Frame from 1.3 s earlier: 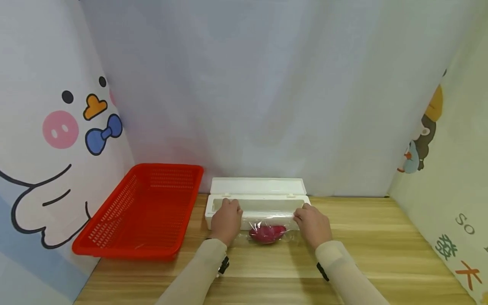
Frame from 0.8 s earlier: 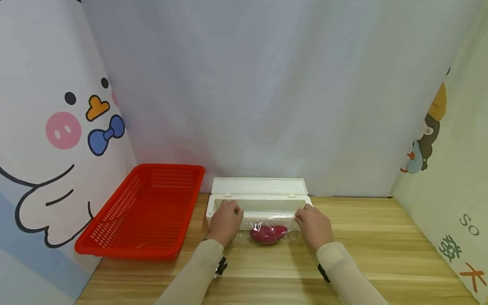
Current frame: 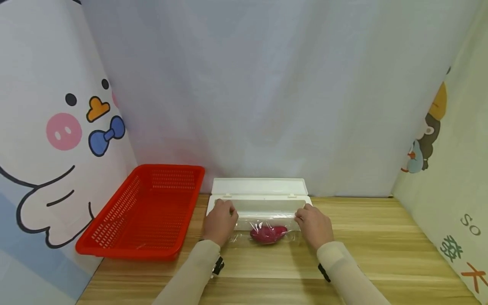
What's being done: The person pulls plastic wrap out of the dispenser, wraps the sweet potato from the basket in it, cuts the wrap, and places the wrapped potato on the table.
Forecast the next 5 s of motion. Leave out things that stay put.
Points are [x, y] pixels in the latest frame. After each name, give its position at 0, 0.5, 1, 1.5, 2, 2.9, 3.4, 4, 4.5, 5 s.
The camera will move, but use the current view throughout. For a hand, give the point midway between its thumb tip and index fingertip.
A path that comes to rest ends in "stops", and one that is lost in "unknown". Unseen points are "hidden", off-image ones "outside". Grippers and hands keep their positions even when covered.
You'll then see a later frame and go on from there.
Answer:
purple sweet potato: [268, 234] [268, 234] [268, 234] [268, 234] [268, 234] [268, 234] [268, 234] [268, 234] [268, 234] [278, 230]
sheet of clear plastic wrap: [263, 228] [262, 228] [261, 229] [258, 229] [258, 229] [260, 226] [261, 226] [268, 226] [273, 229] [275, 231]
left hand: [233, 210] [230, 210] [227, 210] [221, 210] [219, 210] [214, 209] [214, 205] [235, 212] [261, 228] [269, 226]
right hand: [290, 215] [289, 215] [289, 215] [289, 215] [289, 215] [290, 212] [292, 211] [295, 217] [290, 218] [301, 216]

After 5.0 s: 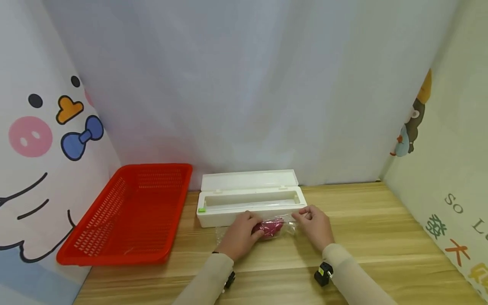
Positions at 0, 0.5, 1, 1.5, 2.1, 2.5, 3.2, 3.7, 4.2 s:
purple sweet potato: [268, 227] [266, 227] [263, 231] [266, 232] [267, 235] [266, 238] stops
sheet of clear plastic wrap: [267, 226] [267, 226] [265, 229] [266, 231] [265, 233] [267, 238] stops
left hand: [260, 221] [259, 224] [257, 229] [252, 223] [245, 220] [257, 225] [252, 225] [256, 231] [256, 234]
right hand: [292, 209] [271, 224] [269, 225] [271, 229] [270, 236] [268, 237] [266, 237] [265, 236] [270, 239]

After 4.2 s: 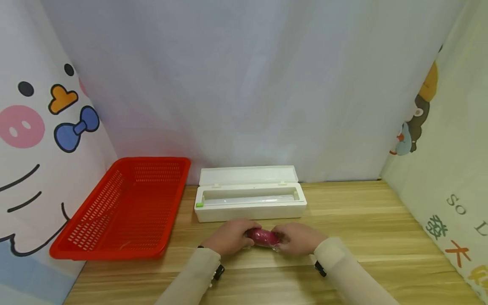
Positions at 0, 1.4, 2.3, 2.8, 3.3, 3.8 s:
right hand: [268, 237] [269, 235] [271, 227] stops

